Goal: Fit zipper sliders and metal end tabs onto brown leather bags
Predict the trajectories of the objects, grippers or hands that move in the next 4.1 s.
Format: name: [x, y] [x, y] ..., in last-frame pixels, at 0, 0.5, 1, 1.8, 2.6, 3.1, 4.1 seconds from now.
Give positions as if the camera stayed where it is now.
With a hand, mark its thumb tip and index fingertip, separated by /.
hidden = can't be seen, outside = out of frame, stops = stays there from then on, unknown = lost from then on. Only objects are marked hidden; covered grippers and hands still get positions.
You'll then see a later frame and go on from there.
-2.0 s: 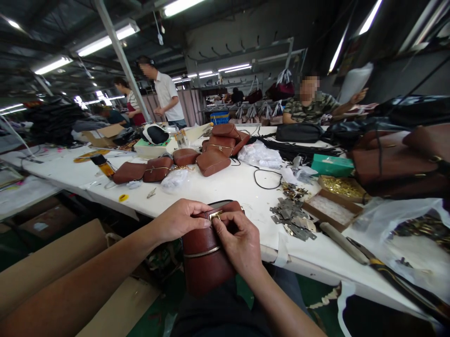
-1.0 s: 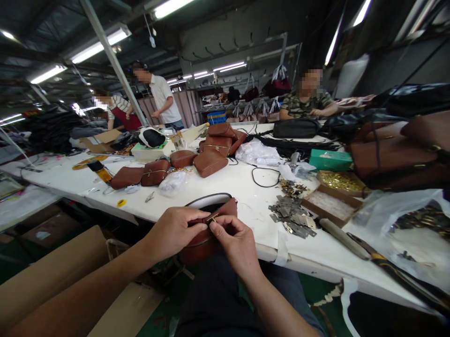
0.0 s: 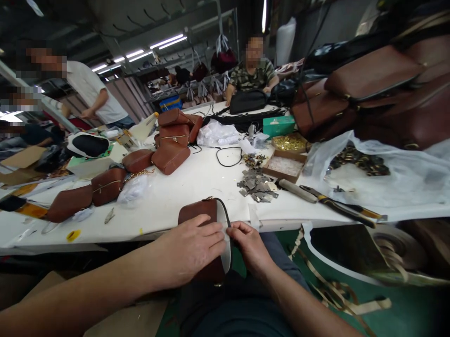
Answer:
small metal backing plate: hidden hidden hidden [248, 197] [228, 227] stops
left hand: [216, 254]/[223, 249] [225, 233]/[225, 233] [218, 251]/[228, 228] [215, 249]/[225, 229] [216, 246]/[224, 227] [216, 247]/[225, 226] [217, 247]/[227, 230]
right hand: [226, 229]/[230, 233] [236, 224]/[242, 229] [233, 225]/[238, 231] [245, 201]/[251, 200] [226, 225]/[227, 222] [228, 226]/[228, 223] [277, 191]/[282, 182]

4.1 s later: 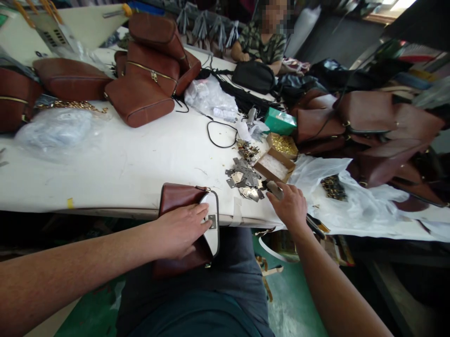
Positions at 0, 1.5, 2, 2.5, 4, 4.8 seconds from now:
brown leather zip bag: [186, 229] hidden hidden [181, 234] [215, 251] [215, 254]
small metal backing plate: [212, 222] hidden hidden [211, 227] [202, 220] [200, 223]
grey rod-shaped hand tool: [277, 191] [235, 205] [231, 222] [228, 235] [231, 206] [225, 211]
right hand: [269, 191]/[276, 183] [221, 194]/[224, 207] unknown

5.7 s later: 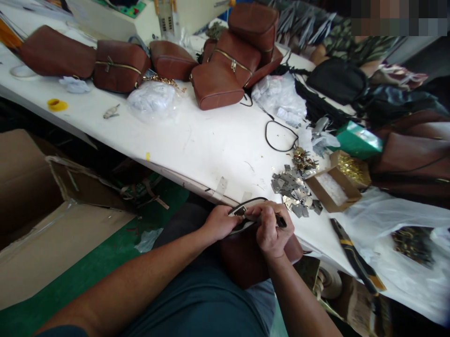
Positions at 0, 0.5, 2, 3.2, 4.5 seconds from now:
brown leather zip bag: [247, 251] [246, 252] [248, 258] [243, 253] [238, 260]
small metal backing plate: [240, 214] [240, 215] [251, 235] [249, 229] hidden
grey rod-shaped hand tool: [266, 218] [274, 224] [305, 227] stops
white tape strip: hidden hidden [298, 268] [345, 317] [331, 307]
left hand: [241, 219]/[238, 224] [243, 219]/[239, 224] [246, 234]/[256, 224] [247, 231]/[259, 228] [255, 239]/[254, 238]
right hand: [265, 207]/[260, 215] [290, 217]/[277, 222] [323, 263]/[315, 264] [268, 241]/[270, 248] [261, 246]/[258, 252]

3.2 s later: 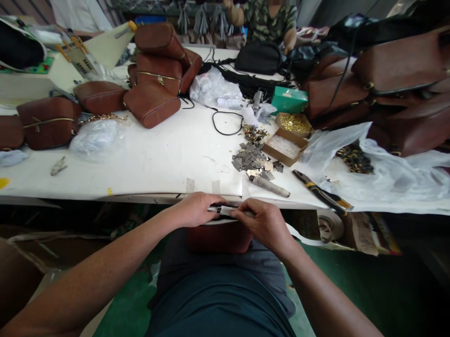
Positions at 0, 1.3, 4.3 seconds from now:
white tape strip: [309, 241] [324, 241] hidden
left hand: [217, 212]/[229, 205] [228, 216]/[229, 216] [174, 163]/[178, 165]
right hand: [233, 212]/[238, 216] [234, 219]/[235, 225] [162, 99]/[166, 101]

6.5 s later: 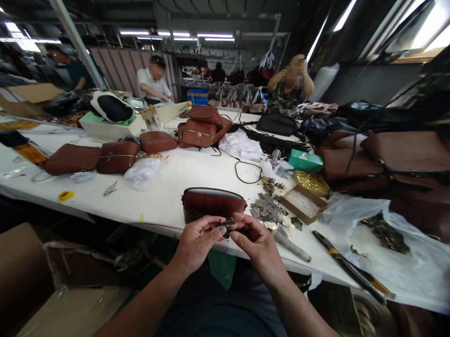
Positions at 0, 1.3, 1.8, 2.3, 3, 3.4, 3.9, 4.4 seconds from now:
gold metal clasp: [228, 225] [222, 243] [223, 235] [222, 211] [218, 208] [218, 209] [217, 207] [216, 213]
left hand: [224, 228]/[226, 223] [225, 232]/[216, 241] [215, 230]/[218, 230] [203, 200]/[209, 192] [211, 207]/[219, 209] [206, 212]/[215, 210] [207, 211]/[211, 212] [211, 213]/[216, 210]
right hand: [234, 233]/[234, 216] [224, 250]/[226, 237] [225, 238]/[226, 240] [222, 215]/[222, 217] [218, 213]/[218, 215] [218, 212]/[218, 215] [217, 209]/[217, 214] [224, 210]/[226, 197]

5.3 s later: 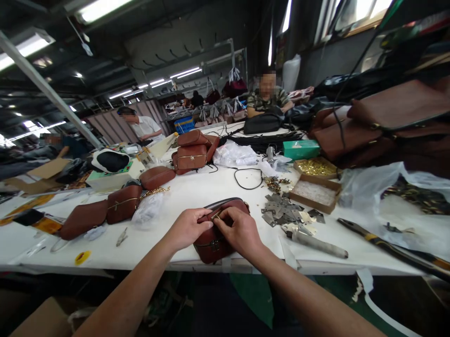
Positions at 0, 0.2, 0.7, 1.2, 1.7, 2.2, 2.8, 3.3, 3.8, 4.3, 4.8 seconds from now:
brown leather zip bag: [219, 232] [220, 233] [221, 233] [224, 233] [225, 231] [218, 234] [220, 236] [209, 220] [203, 249] [222, 265] [221, 265]
left hand: [214, 224]/[220, 217] [213, 224]/[220, 216] [214, 226]/[221, 217] [214, 226]/[219, 215] [218, 224]/[219, 217] [214, 221]/[216, 214] [214, 224]/[220, 213] [207, 224]/[212, 216] [238, 300]/[234, 276] [240, 279]/[236, 284] [238, 296]/[246, 270]
right hand: [217, 218]/[219, 221] [217, 218]/[222, 222] [218, 219]/[222, 227] [219, 219]/[219, 229] [217, 219]/[220, 230] [216, 217]/[219, 227] [219, 217]/[222, 229] [216, 220]/[218, 223] [227, 251]/[227, 253] [253, 265]/[255, 265] [250, 264]/[256, 269]

